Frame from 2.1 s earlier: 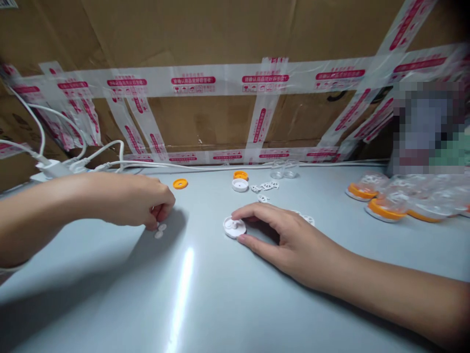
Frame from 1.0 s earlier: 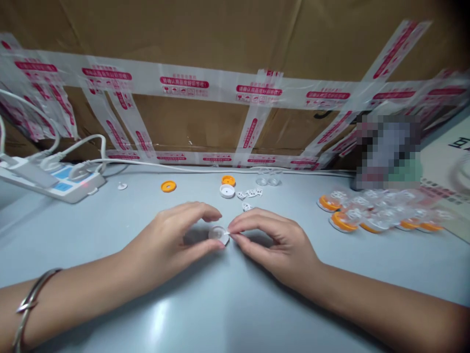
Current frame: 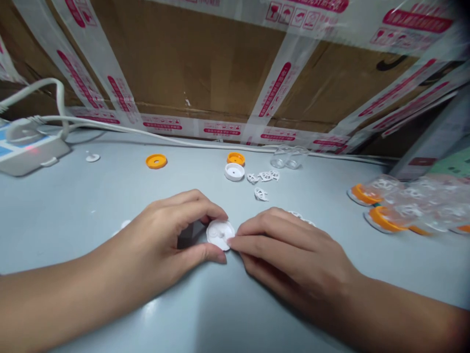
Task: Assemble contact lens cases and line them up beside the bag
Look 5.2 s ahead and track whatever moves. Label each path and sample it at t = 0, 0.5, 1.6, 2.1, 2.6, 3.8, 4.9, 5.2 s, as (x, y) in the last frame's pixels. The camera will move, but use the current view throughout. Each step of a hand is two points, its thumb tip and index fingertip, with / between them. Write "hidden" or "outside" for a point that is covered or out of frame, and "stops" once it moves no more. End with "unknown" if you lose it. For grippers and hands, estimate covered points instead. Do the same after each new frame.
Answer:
white round cap base: (220, 234) (220, 236) (227, 252) (228, 243) (235, 236) (237, 252) (235, 263) (240, 257)
orange round cap ring: (236, 159) (236, 159) (235, 157) (205, 174) (216, 233) (225, 246) (223, 261) (226, 257)
left hand: (227, 247)/(227, 229) (229, 252)/(225, 232) (228, 157)/(244, 160) (214, 170)/(196, 179) (225, 237)/(226, 224) (237, 257)/(225, 248) (236, 269)/(220, 262) (239, 279)/(227, 264)
right hand: (244, 249)/(231, 259) (250, 244)/(229, 253) (238, 271)/(226, 241) (234, 270)/(230, 227) (237, 261)/(238, 217) (234, 274)/(242, 256) (232, 287)/(252, 271) (229, 286)/(252, 249)

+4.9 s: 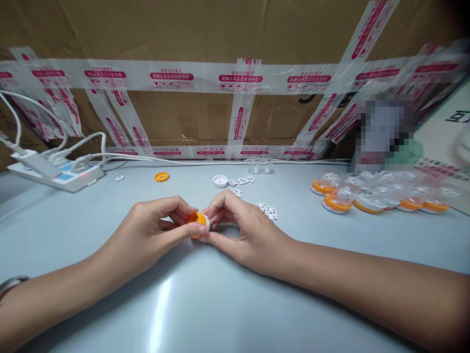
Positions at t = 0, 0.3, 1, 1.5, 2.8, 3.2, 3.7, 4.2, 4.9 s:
white round cap base: (206, 225) (209, 221) (209, 218) (207, 219) (205, 221) (201, 217) (200, 222) (200, 228) (198, 230)
orange round cap ring: (198, 224) (200, 221) (196, 214) (198, 221) (199, 214) (173, 217) (167, 226) stops
left hand: (206, 228)/(200, 230) (207, 232)/(203, 229) (203, 224)/(202, 222) (202, 231)/(205, 223) (202, 218)/(205, 219) (183, 225)/(186, 221) (188, 226)/(188, 226) (195, 228)/(193, 235) (185, 230)/(187, 234)
right hand: (204, 238)/(212, 223) (202, 240)/(214, 213) (202, 234)/(221, 208) (199, 239)/(216, 211) (197, 233)/(212, 200) (203, 234)/(208, 203) (202, 236)/(198, 215) (200, 246)/(201, 239) (204, 246)/(203, 243)

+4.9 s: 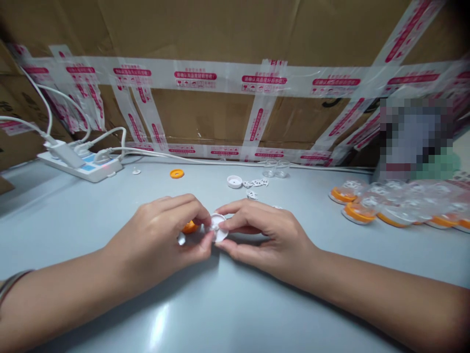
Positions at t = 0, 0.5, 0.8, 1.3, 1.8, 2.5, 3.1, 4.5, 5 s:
white round cap base: (217, 227) (219, 228) (216, 222) (218, 215) (220, 219) (224, 221) (224, 225) (224, 227) (205, 245)
orange round cap ring: (189, 227) (189, 227) (189, 227) (195, 211) (208, 212) (216, 221) (216, 223) (214, 226) (202, 237)
left hand: (205, 227)/(206, 231) (211, 227)/(208, 234) (201, 208)/(197, 212) (193, 218)/(203, 210) (206, 219)/(212, 208) (213, 229)/(218, 220) (217, 232)/(218, 226) (215, 236)/(222, 227) (196, 247)/(217, 237)
right hand: (224, 243)/(224, 241) (223, 245)/(223, 239) (221, 238)/(220, 213) (220, 234)/(228, 203) (219, 237)/(229, 209) (219, 241)/(227, 215) (221, 239)/(224, 223) (221, 237)/(235, 215) (246, 185)/(255, 186)

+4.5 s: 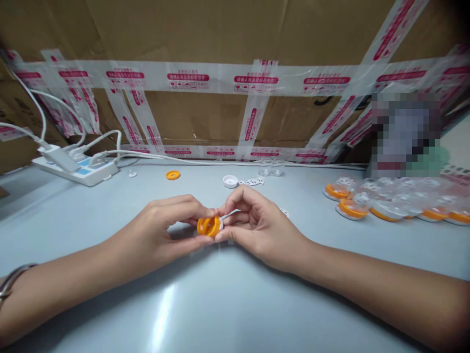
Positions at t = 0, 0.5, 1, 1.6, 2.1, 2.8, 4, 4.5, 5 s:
white round cap base: (218, 227) (199, 246) (200, 256) stops
orange round cap ring: (209, 227) (198, 237) (204, 247) stops
white lens holder stem: hidden (269, 211) (264, 208) (198, 205) (189, 195) (193, 227) (186, 221) (194, 228) (187, 236)
white perforated lens basket: hidden (246, 194) (246, 194) (246, 194) (246, 194) (247, 198) (238, 191) (202, 223) (192, 234)
left hand: (209, 236)/(217, 227) (191, 247)/(212, 237) (201, 266)/(219, 227) (203, 220)/(202, 221) (193, 198)/(192, 213) (189, 233)/(192, 241) (181, 231)/(183, 237) (188, 240)/(191, 248) (191, 242)/(199, 250)
right hand: (216, 237)/(229, 215) (239, 184)/(249, 186) (264, 212)/(267, 209) (198, 214)/(202, 210) (234, 178)/(239, 169) (251, 199)/(246, 205) (232, 194)/(236, 192) (199, 227)/(204, 214) (185, 239)/(195, 223)

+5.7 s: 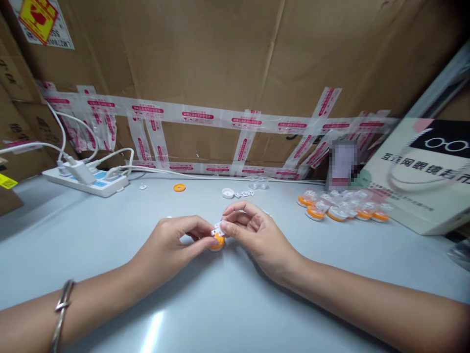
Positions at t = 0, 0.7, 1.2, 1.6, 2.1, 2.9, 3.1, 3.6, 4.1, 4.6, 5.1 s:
white lens holder stem: (218, 229) (218, 223) (216, 221) (215, 220) (215, 221) (222, 230) (222, 231) (225, 231) (224, 219) (220, 222) (225, 217)
white perforated lens basket: (250, 193) (250, 193) (252, 194) (253, 198) (242, 201) (224, 224) (225, 225) (227, 225) (226, 214) (220, 217) (226, 214)
left hand: (216, 238)/(217, 241) (209, 226)/(212, 228) (207, 223)/(211, 224) (206, 223)/(209, 224) (204, 226)/(209, 227) (209, 234)/(215, 240) (210, 234)/(215, 241) (214, 238)/(224, 236) (216, 236)/(218, 224) (217, 238)/(215, 230) (217, 246)/(213, 229)
right hand: (218, 226)/(226, 217) (215, 223)/(214, 227) (254, 197)/(248, 194) (261, 203)/(254, 199) (238, 208)/(235, 206) (215, 247)/(219, 227) (216, 253)/(224, 227) (216, 253)/(226, 223) (220, 228)/(231, 214) (220, 226)/(222, 216) (222, 222)/(223, 216)

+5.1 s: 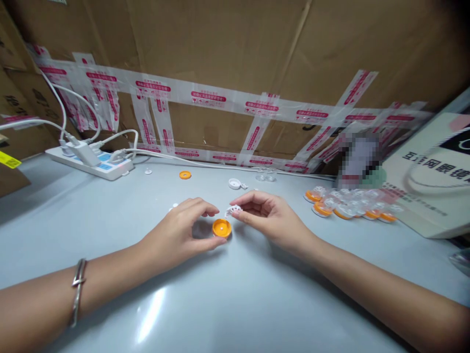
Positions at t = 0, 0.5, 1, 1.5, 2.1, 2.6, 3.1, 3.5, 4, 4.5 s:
white round cap base: (222, 234) (221, 235) (221, 235) (218, 233) (216, 223) (207, 253) (219, 310) (218, 315) stops
orange round cap ring: (222, 228) (220, 229) (220, 230) (218, 227) (217, 217) (207, 241) (220, 298) (220, 302) stops
white lens holder stem: (233, 210) (223, 225) (222, 225) (219, 222) (218, 211) (207, 224) (226, 273) (225, 277) stops
white perforated lens basket: (236, 209) (224, 224) (223, 224) (220, 220) (219, 209) (207, 219) (227, 270) (227, 273) stops
clear plastic case cup: (271, 176) (271, 176) (271, 176) (271, 176) (278, 173) (263, 182) (239, 269) (231, 283) (232, 285) (228, 274)
left hand: (223, 237)/(219, 220) (223, 235)/(222, 229) (222, 239)/(222, 228) (220, 236)/(222, 227) (222, 228)/(223, 217) (228, 262)/(206, 229) (231, 322)/(217, 266) (231, 324)/(217, 287) (236, 330)/(221, 290) (232, 322)/(223, 290)
right hand: (230, 215)/(230, 209) (223, 228)/(210, 225) (223, 228)/(211, 226) (277, 162)/(279, 152) (274, 169)/(287, 164) (266, 191)/(272, 165) (253, 302)/(247, 252) (239, 318)/(231, 272) (234, 324)/(222, 281) (230, 326)/(232, 287)

